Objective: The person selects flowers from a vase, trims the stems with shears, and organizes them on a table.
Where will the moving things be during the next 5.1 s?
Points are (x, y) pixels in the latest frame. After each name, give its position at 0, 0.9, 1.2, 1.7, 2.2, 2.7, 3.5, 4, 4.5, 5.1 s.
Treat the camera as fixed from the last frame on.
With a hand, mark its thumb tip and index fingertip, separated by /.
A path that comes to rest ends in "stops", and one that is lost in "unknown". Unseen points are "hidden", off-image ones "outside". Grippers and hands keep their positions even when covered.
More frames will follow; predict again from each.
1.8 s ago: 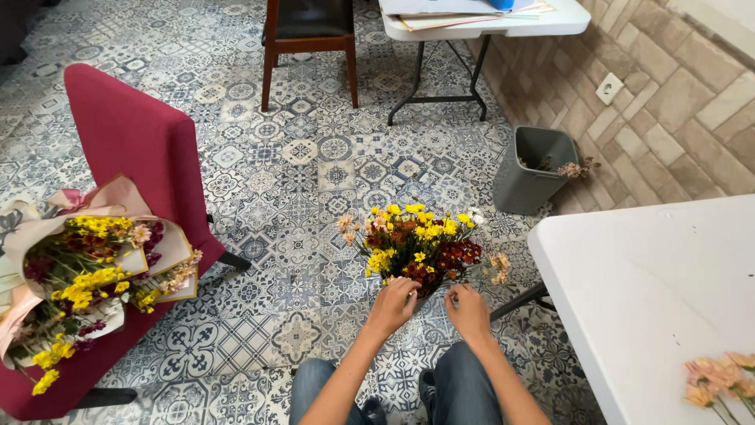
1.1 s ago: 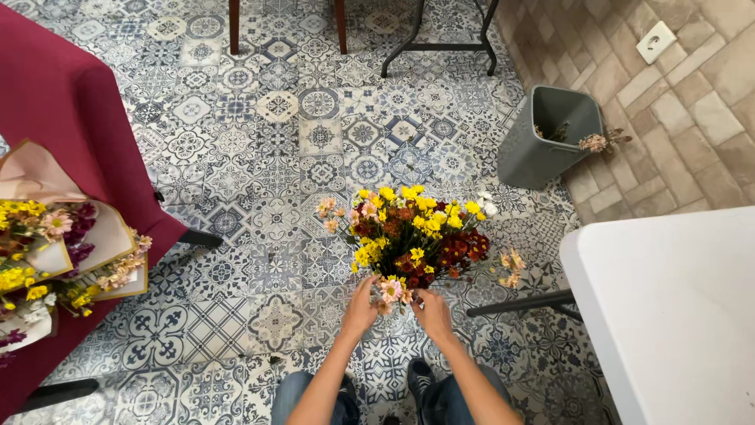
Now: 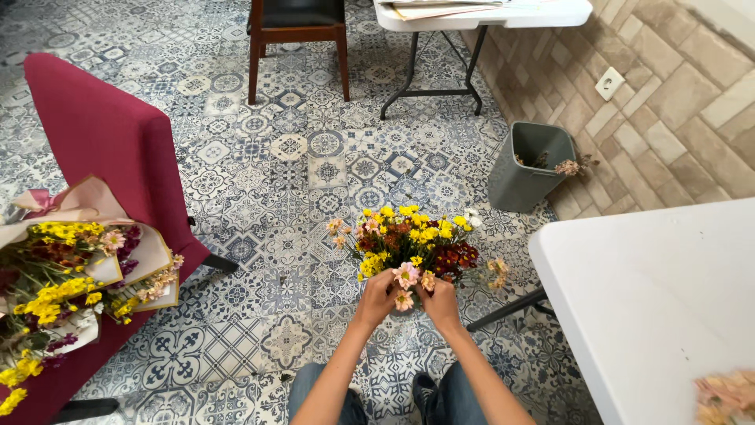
peach-pink chrysanthemum stem: (408, 287) (606, 422) outside outside outside outside outside outside outside outside
left hand: (403, 282)/(401, 286) (617, 402)/(613, 421) outside outside outside outside outside outside outside outside
right hand: (415, 284)/(424, 296) outside/(587, 392) outside outside outside outside outside outside outside outside

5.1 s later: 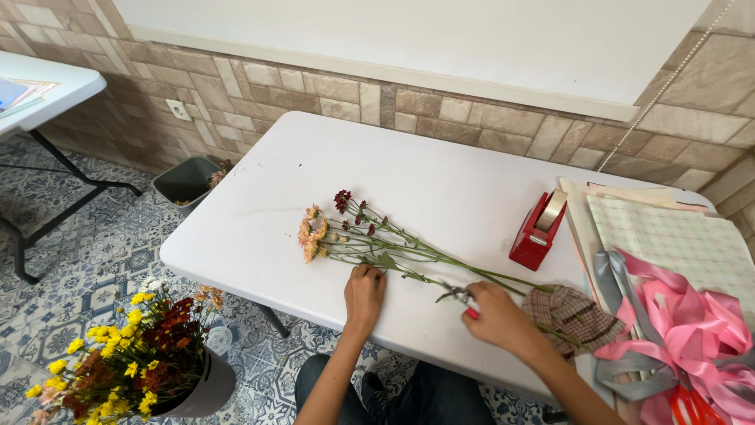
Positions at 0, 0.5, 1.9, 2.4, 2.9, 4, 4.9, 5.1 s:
red-handled pruning shears: (464, 299) (401, 287) (448, 290) (469, 294) (461, 303) (453, 284) (452, 284) (473, 273)
left hand: (383, 278)/(381, 277) (386, 275)/(382, 273) (391, 279)/(388, 264) (421, 275)/(420, 275) (422, 276)/(419, 274) (422, 284)/(419, 285) (420, 284)/(417, 285) (418, 278)/(414, 279)
right hand: (469, 314)/(474, 296) (405, 300)/(416, 303) (451, 306)/(455, 285) (470, 308)/(477, 284) (462, 317)/(465, 293) (459, 293)/(457, 276) (459, 290)/(461, 279) (469, 284)/(480, 264)

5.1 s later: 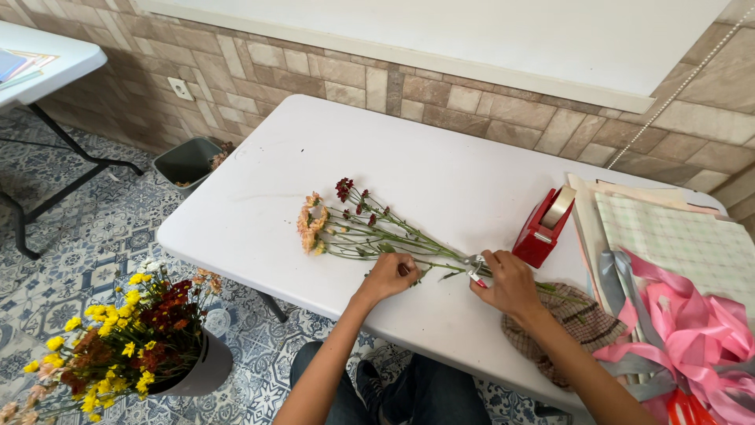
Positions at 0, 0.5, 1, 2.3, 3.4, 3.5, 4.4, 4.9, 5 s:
peach-pink chrysanthemum stem: (413, 261) (414, 253) (413, 249) (418, 262) (422, 270) (422, 270) (437, 244) (427, 246) (424, 244)
red-handled pruning shears: (477, 269) (538, 294) (527, 313) (501, 301) (571, 294) (571, 293) (577, 311) stops
left hand: (419, 271)/(416, 272) (443, 269)/(442, 251) (426, 257)/(436, 261) (457, 269)/(448, 273) (432, 285)/(431, 268) (425, 279)/(427, 269) (417, 236)/(438, 236) (422, 248)/(424, 246) (406, 254)/(410, 251)
right hand: (471, 279)/(483, 260) (531, 275)/(511, 281) (516, 319)/(493, 299) (494, 319)/(503, 299) (556, 306)/(587, 293) (556, 305)/(585, 291) (584, 283)/(583, 275) (499, 262)/(493, 256) (456, 265)/(449, 261)

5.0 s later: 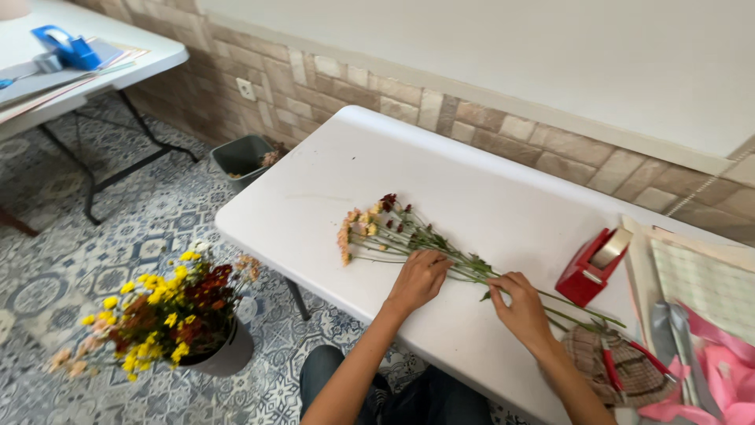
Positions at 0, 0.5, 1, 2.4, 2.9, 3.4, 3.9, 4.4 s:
peach-pink chrysanthemum stem: (460, 262) (419, 249) stops
bunch of yellow and dark red flowers: (192, 332) (192, 332) (192, 332) (193, 330) (177, 325) (163, 323) (164, 324) (189, 316)
left hand: (445, 268)/(449, 266) (302, 289)/(310, 287) (199, 347)/(202, 337) (203, 345)/(202, 339) (183, 337)/(185, 336) (167, 337)/(170, 333) (175, 352)/(157, 344) (226, 343)/(197, 336)
right hand: (495, 287)/(488, 282) (320, 299)/(315, 299) (227, 329)/(226, 331) (215, 333)/(210, 335) (202, 327)/(200, 327) (191, 321)/(185, 319) (177, 314)/(179, 318) (180, 314)/(181, 315)

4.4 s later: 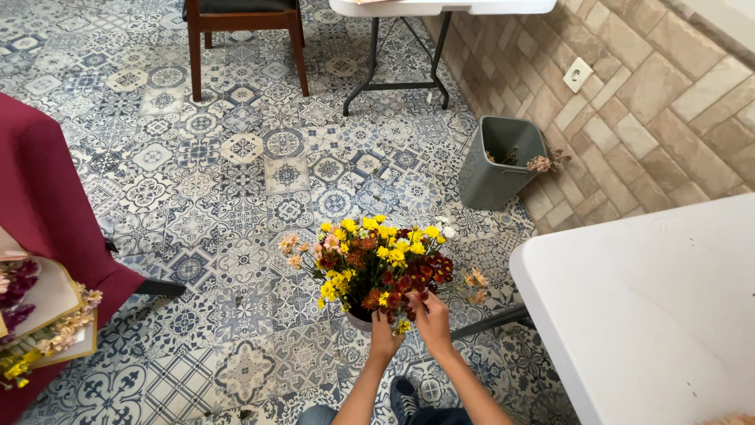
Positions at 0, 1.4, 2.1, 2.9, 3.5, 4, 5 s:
bunch of yellow and dark red flowers: (409, 297) (428, 290) (439, 293) (453, 301) outside outside outside
left hand: (405, 332)/(387, 302) (382, 305)/(386, 293) (416, 314)/(429, 302) (457, 346)/(423, 292) outside outside outside
right hand: (410, 296)/(405, 292) (452, 289)/(444, 281) (435, 296)/(438, 273) (456, 299)/(461, 285) outside/(598, 405) outside outside

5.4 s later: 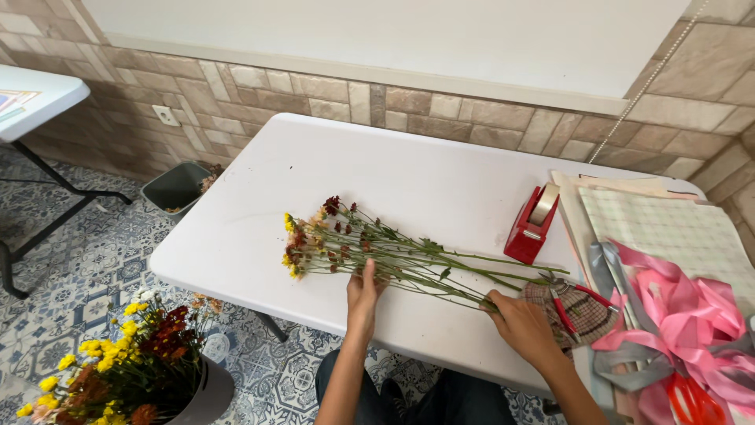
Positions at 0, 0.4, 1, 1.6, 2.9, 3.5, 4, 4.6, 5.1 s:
red-handled pruning shears: (570, 301) (570, 301) (564, 295) (595, 275) (567, 255) stops
brown plaid cloth: (570, 315) (570, 315) (570, 315) (570, 315) (589, 309) (490, 298) (489, 294) (553, 299) (573, 308)
bunch of yellow and dark red flowers: (372, 269) (382, 270) (393, 271) (398, 277) (395, 275) (398, 272) (393, 273) (390, 278) (392, 281)
left hand: (370, 262)/(375, 260) (453, 298)/(451, 271) (449, 284)/(453, 277) (455, 284)/(455, 283) (445, 278)/(450, 278) (444, 282)/(454, 284) (439, 281)/(453, 281) (437, 285)/(449, 284) (455, 306)/(445, 289)
right hand: (485, 312)/(492, 310) (490, 294)/(491, 295) (569, 312)/(571, 311) (583, 303)/(591, 304) (624, 301)/(624, 301) (480, 302)/(493, 293) (507, 296)/(513, 294) (635, 283)/(612, 291) (523, 259)/(529, 256)

